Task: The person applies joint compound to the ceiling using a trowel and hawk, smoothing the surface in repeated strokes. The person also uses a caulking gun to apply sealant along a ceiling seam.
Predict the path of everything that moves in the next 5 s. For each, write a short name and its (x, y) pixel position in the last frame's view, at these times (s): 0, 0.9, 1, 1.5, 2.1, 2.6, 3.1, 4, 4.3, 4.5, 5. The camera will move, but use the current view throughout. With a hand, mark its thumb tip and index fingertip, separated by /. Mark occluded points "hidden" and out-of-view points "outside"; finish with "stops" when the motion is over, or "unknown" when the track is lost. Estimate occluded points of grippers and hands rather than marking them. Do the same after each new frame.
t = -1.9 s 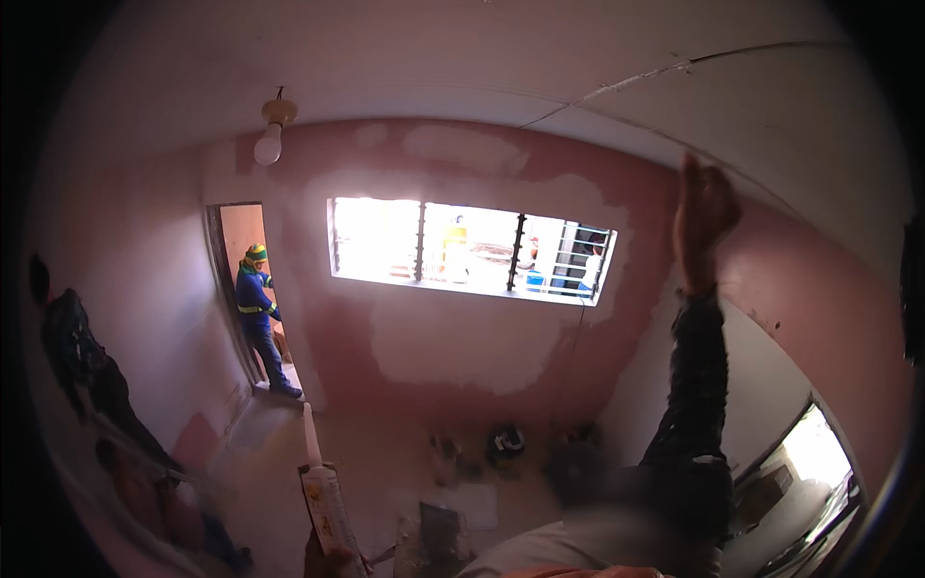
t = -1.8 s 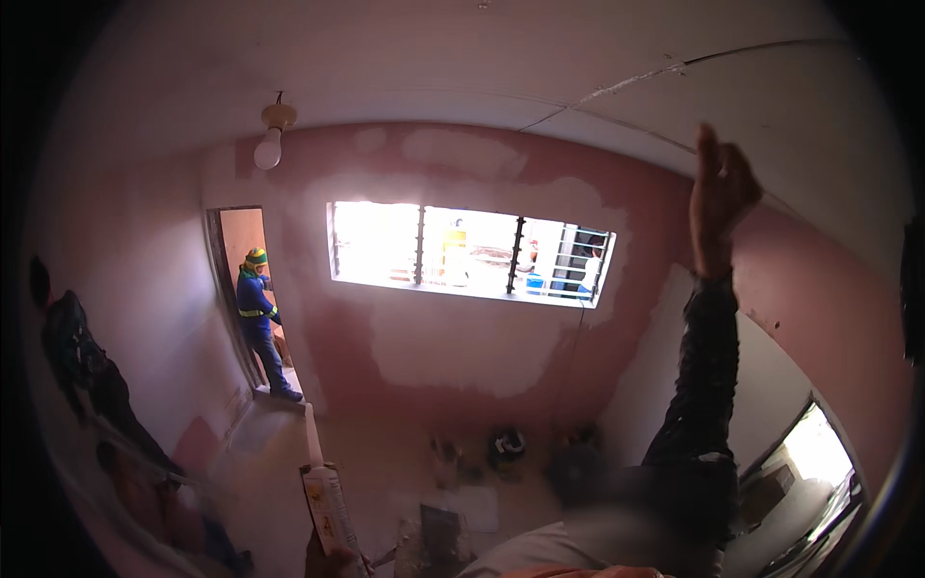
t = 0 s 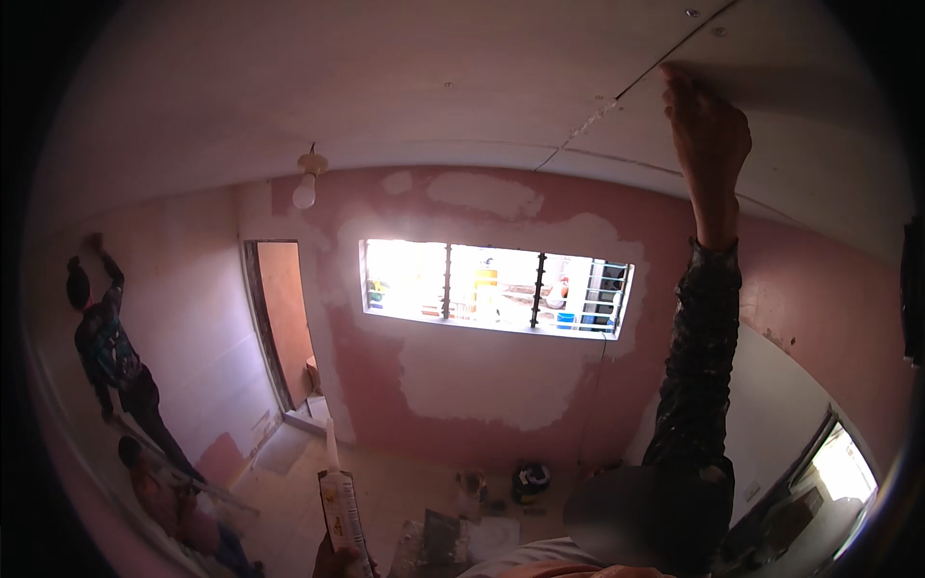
caulking gun with white and yellow tube: (343, 520) (351, 539) (347, 537) (358, 546) (370, 568) (376, 573) outside stops
wide metal putty scraper: (441, 538) (441, 538) (441, 538) (441, 538) (418, 491) (395, 474) (333, 456) (271, 499) (264, 515) (259, 507) (277, 474)
smaller metal putty scraper: hidden hidden hidden hidden hidden hidden (370, 463) (361, 482) (341, 487) (342, 474) (329, 439)
left hand: (351, 549)/(354, 542) (353, 551)/(357, 544) (350, 548)/(352, 545) (370, 547)/(363, 547) outside/(354, 575) outside/(357, 577) (359, 512)/(369, 519) (281, 526)/(286, 540) (256, 540)/(248, 530) (250, 534)/(247, 527) (272, 510)/(275, 496)
right hand: (667, 83)/(667, 77) (525, 303)/(524, 299) (478, 388)/(477, 379) (446, 512)/(449, 493) (456, 507)/(456, 501) (443, 491)/(436, 482) (384, 479)/(377, 468) (380, 476)/(376, 465) (375, 502)/(375, 496) (358, 483)/(357, 471) (356, 456)/(331, 464)

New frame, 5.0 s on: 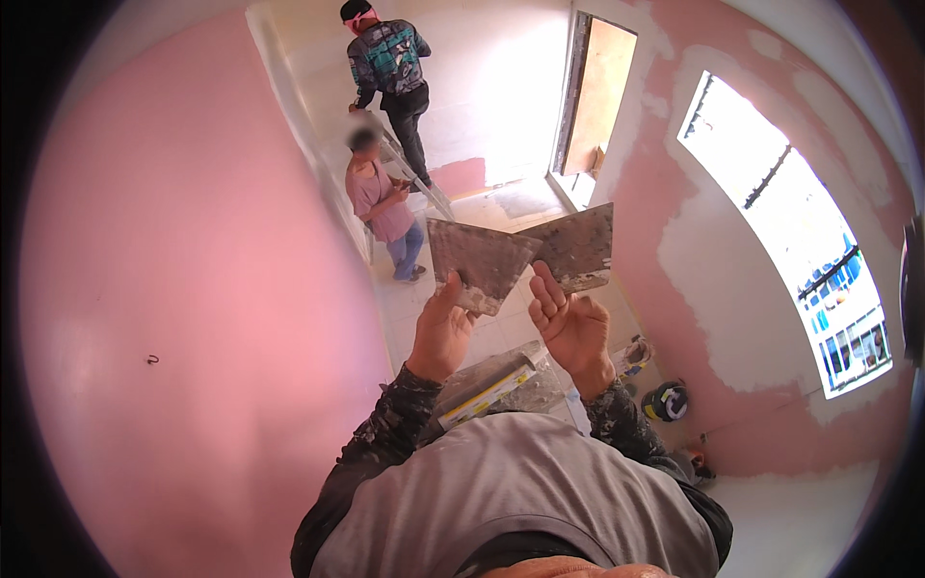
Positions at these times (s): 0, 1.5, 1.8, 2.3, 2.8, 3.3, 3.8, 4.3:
wide metal putty scraper: (478, 264) (400, 268) (397, 279) (379, 289) (388, 307) (389, 315) (408, 308) (407, 307)
smaller metal putty scraper: (574, 247) (868, 129) hidden hidden hidden hidden hidden hidden
left hand: (449, 278)/(467, 263) (357, 272)/(373, 256) (357, 272)/(374, 258) (344, 283)/(364, 273) (372, 308)/(383, 288) (361, 304)/(382, 286) (377, 303)/(397, 284) (374, 296)/(398, 278)
right hand: (585, 286)/(554, 272) (867, 149)/(876, 150) unknown

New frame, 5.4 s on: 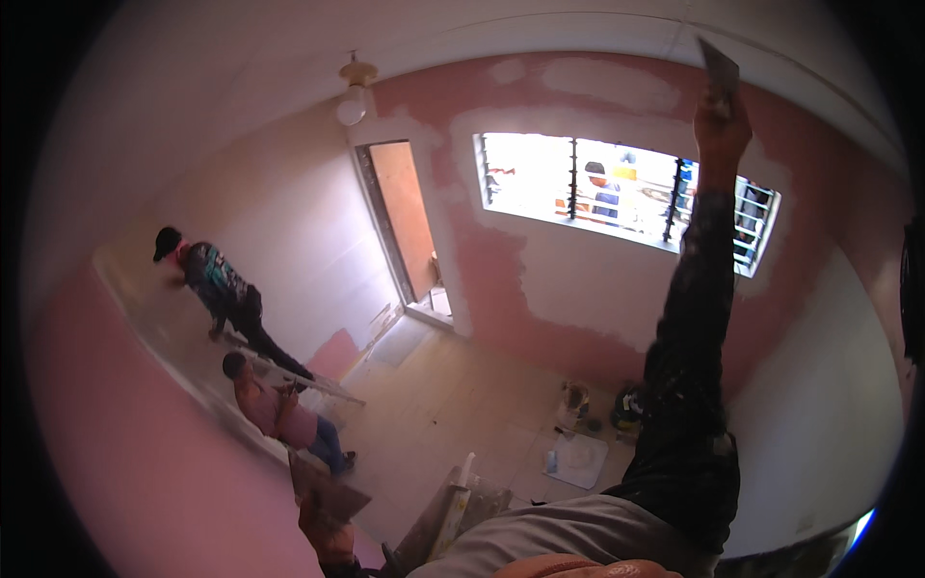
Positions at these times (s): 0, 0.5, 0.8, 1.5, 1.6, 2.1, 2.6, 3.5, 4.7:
wide metal putty scraper: (327, 488) (375, 394) (338, 390) (302, 404) (294, 415) (347, 435) (346, 462) (339, 520) (349, 499)
smaller metal putty scraper: (718, 69) (417, 338) (453, 323) (454, 345) (443, 318) outside outside (712, 47) (709, 63)
left hand: (308, 486)/(317, 466) (348, 394)/(357, 367) (321, 393)/(321, 375) (287, 426)/(260, 391) (273, 423)/(253, 393) (331, 430)/(328, 431) (331, 466)/(317, 448) (324, 516)/(320, 518) (329, 493)/(331, 498)
right hand: (743, 94)/(732, 74) (460, 370)/(426, 373) (475, 334)/(453, 311) (477, 360)/(444, 367) (485, 328)/(457, 323) outside outside (706, 54)/(717, 48) (721, 51)/(728, 54)

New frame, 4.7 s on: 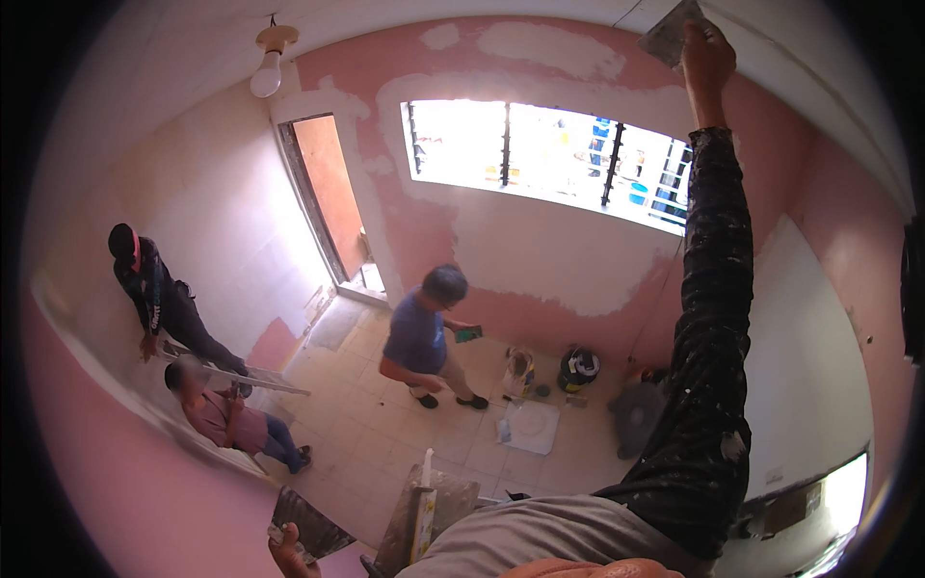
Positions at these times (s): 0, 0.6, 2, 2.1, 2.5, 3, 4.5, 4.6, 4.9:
wide metal putty scraper: (309, 526) (308, 535) (301, 485) (291, 399) (287, 432) (212, 444) (285, 435) (283, 441) (271, 409)
smaller metal putty scraper: (672, 33) (649, 23) (357, 315) (329, 420) (348, 342) (350, 324) (333, 404) (337, 375) (336, 354)
left hand: (287, 524)/(290, 528) (287, 536)/(283, 538) (276, 493)/(283, 465) (292, 446)/(301, 422) (257, 457)/(249, 423) (203, 479)/(181, 463) (234, 471)/(227, 436) (232, 476)/(225, 442) (226, 456)/(217, 421)
right hand: (689, 23)/(694, 28) (660, 22)/(661, 23) (397, 330)/(384, 303) (394, 424)/(346, 443) (403, 361)/(353, 373) (388, 353)/(332, 367) (396, 417)/(341, 420) (399, 419)/(346, 425) (409, 406)/(344, 424)

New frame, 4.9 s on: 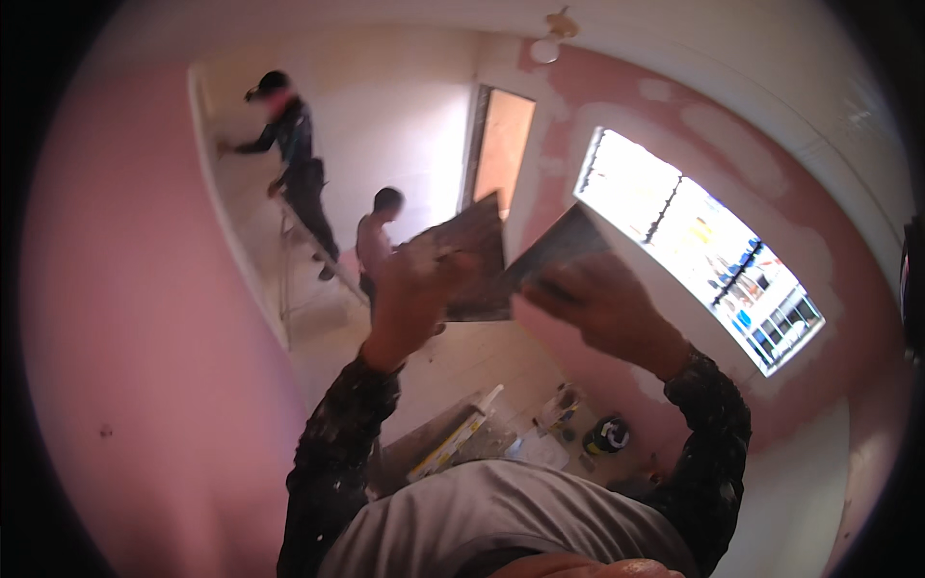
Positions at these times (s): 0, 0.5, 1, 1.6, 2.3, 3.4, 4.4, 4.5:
caulking gun with white and yellow tube: (447, 444) (447, 444) (447, 444) (447, 444) (447, 444) (427, 435) (439, 419) (438, 421)
wide metal putty scraper: (462, 263) (463, 270) (446, 295) (418, 330) (492, 380) (475, 419) stops
smaller metal putty scraper: (556, 250) (882, 177) (889, 166) (614, 334) (533, 371) (506, 435) (522, 399) (508, 396)
left hand: (434, 263)/(425, 243) (441, 262)/(442, 239) (420, 283)/(412, 264) (374, 333)/(382, 331) (485, 396)/(478, 388) (446, 442)/(432, 415) (445, 435)/(428, 405) (436, 435)/(416, 405)
right hand: (573, 307)/(533, 291) (881, 209)/(865, 173) (894, 228)/(897, 194) (630, 372)/(644, 336) (530, 391)/(537, 378) (510, 410)/(511, 408) (531, 382)/(526, 382) (517, 382)/(511, 381)

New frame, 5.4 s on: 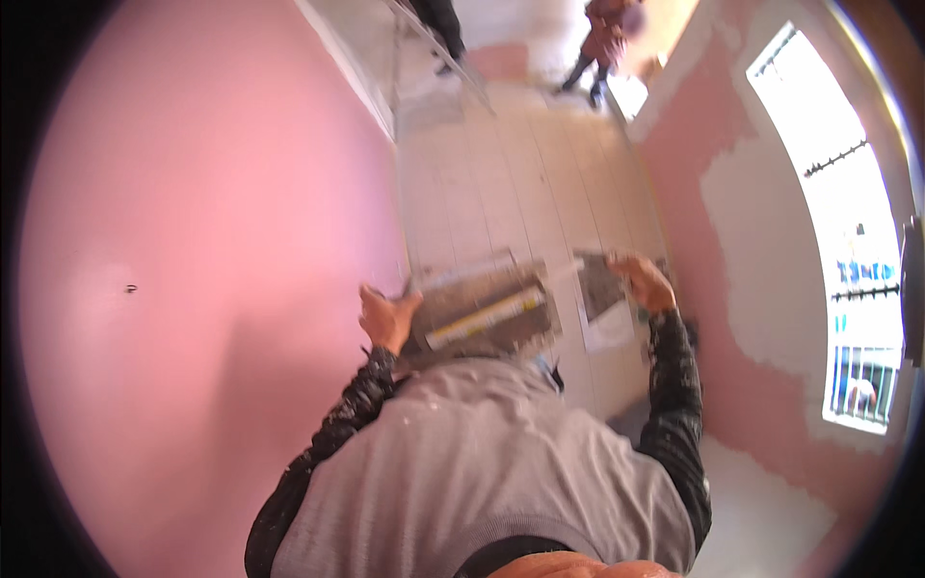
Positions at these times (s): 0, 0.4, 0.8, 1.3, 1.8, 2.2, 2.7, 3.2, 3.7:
smaller metal putty scraper: (600, 282) (587, 281) (588, 277) (577, 274) (578, 274) (584, 279) (578, 277) (577, 287) (588, 274)
left hand: (418, 298)/(364, 287) (419, 294)/(366, 283) (412, 296)/(361, 285) (410, 294)/(365, 284) (408, 287)/(368, 278) (413, 288)/(372, 277) (415, 271)/(352, 269) (400, 277)/(362, 271) (402, 277)/(360, 266)
right hand: (613, 260)/(608, 255) (599, 260)/(589, 259) (602, 260)/(589, 263) (585, 253)/(581, 258) (588, 249)/(581, 255) (592, 256)/(586, 259) (584, 253)/(580, 256) (615, 263)/(598, 260) (599, 257)/(595, 257)

